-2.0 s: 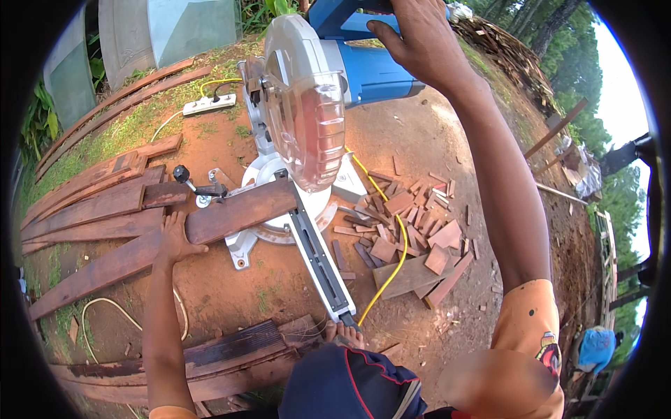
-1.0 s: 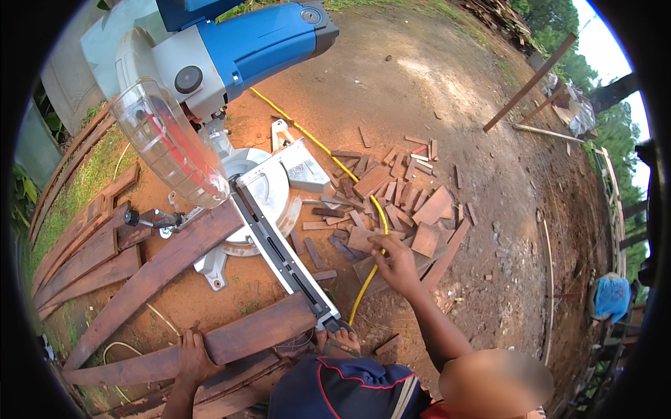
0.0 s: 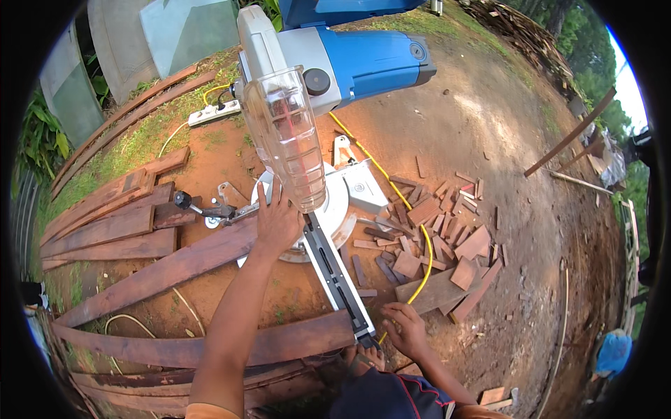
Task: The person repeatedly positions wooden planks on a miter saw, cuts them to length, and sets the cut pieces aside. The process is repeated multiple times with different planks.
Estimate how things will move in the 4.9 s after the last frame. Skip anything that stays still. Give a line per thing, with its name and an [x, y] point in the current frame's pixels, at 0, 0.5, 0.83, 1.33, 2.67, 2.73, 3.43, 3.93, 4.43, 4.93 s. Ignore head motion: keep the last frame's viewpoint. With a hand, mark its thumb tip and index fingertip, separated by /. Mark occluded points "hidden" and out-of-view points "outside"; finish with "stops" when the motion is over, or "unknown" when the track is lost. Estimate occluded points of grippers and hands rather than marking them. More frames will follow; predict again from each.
left hand: [301, 217]/[299, 195] [310, 232]/[301, 225] [307, 234]/[304, 227] [313, 250]/[309, 245] [343, 304]/[337, 296] [344, 305]/[338, 297] [340, 297]/[337, 294] [336, 311]/[331, 295] [337, 310]/[328, 293] [331, 302]/[330, 294]
right hand: [385, 322]/[384, 311] [383, 319]/[380, 309] [346, 309]/[343, 292] [324, 301]/[334, 275] [371, 343]/[369, 323] [373, 342]/[371, 322] [374, 330]/[373, 311] [355, 333]/[352, 312] [350, 331]/[346, 311] [477, 300]/[492, 287]

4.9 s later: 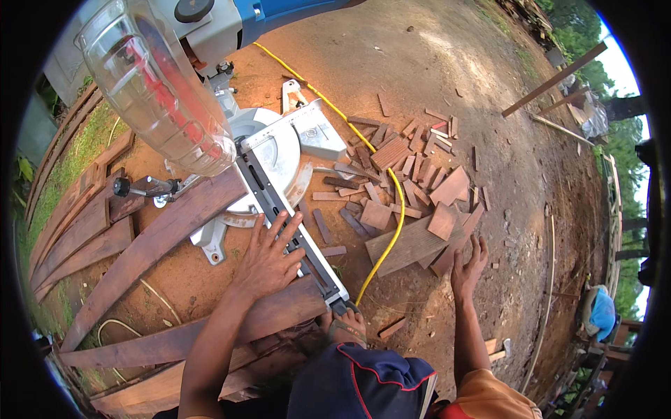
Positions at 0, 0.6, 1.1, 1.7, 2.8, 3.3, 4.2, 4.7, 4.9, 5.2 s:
short dark wooden stick: [458, 240] hidden hidden hidden hidden hidden hidden hidden hidden [443, 268]
thin piece of wire: hidden hidden hidden hidden hidden hidden [202, 409] [131, 389] [146, 366] [244, 321]
left hand: [297, 267]/[295, 257] [313, 264]/[307, 261] [286, 264]/[279, 262] [123, 334]/[117, 328] outside [184, 397]/[182, 399] [205, 410]/[202, 407] [140, 399]/[138, 390] [150, 381]/[147, 370] [264, 295]/[266, 288]
right hand: [460, 250]/[476, 235] [456, 238]/[471, 233] [460, 235]/[475, 231] [315, 299]/[320, 284] [259, 364]/[261, 371] [257, 362]/[260, 368] [259, 377]/[261, 380] [336, 266]/[341, 255] [433, 269]/[443, 259] [429, 303]/[444, 286]

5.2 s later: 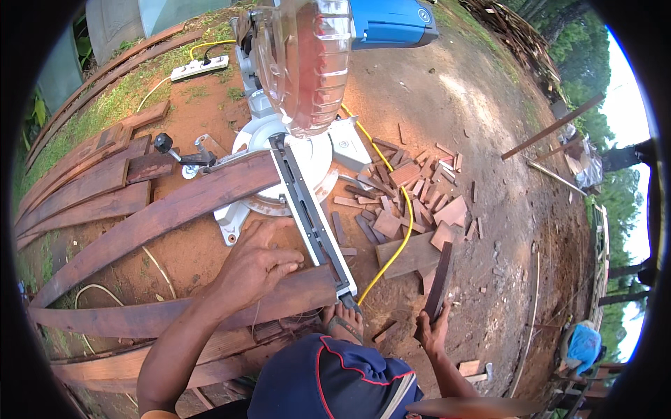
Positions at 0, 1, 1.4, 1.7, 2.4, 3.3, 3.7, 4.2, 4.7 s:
short dark wooden stick: [438, 283] [369, 267] [367, 272] [397, 288] [436, 322] [409, 266] [383, 274] [363, 271] [434, 289]
thin piece of wire: [264, 293] [334, 254] [329, 256] [330, 259] [329, 258] [310, 233] [326, 257] stops
left hand: [291, 270]/[292, 264] [330, 259]/[335, 251] [327, 257]/[328, 250] [327, 260]/[329, 253] [328, 260]/[330, 253] [304, 234]/[308, 229] [321, 257]/[326, 252] stops
right hand: [422, 315]/[436, 302] [373, 310]/[384, 279] [373, 314]/[381, 287] [380, 327]/[388, 305] [379, 322]/[386, 309] [393, 312]/[408, 295] [383, 319]/[395, 298] [375, 315]/[383, 294] [395, 316]/[400, 305]

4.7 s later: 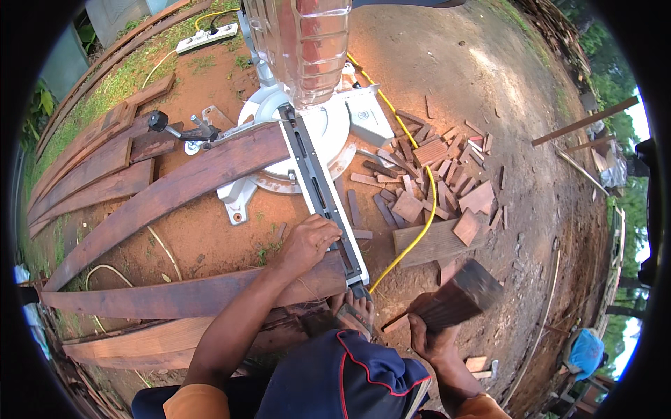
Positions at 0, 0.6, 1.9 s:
short dark wooden stick: [453, 301] [471, 266] [446, 316]
left hand: [337, 238]/[340, 231] [196, 179]/[215, 188] [305, 235]/[298, 221]
right hand: [407, 314]/[414, 303] [446, 298]/[451, 296] [324, 167]/[329, 166]

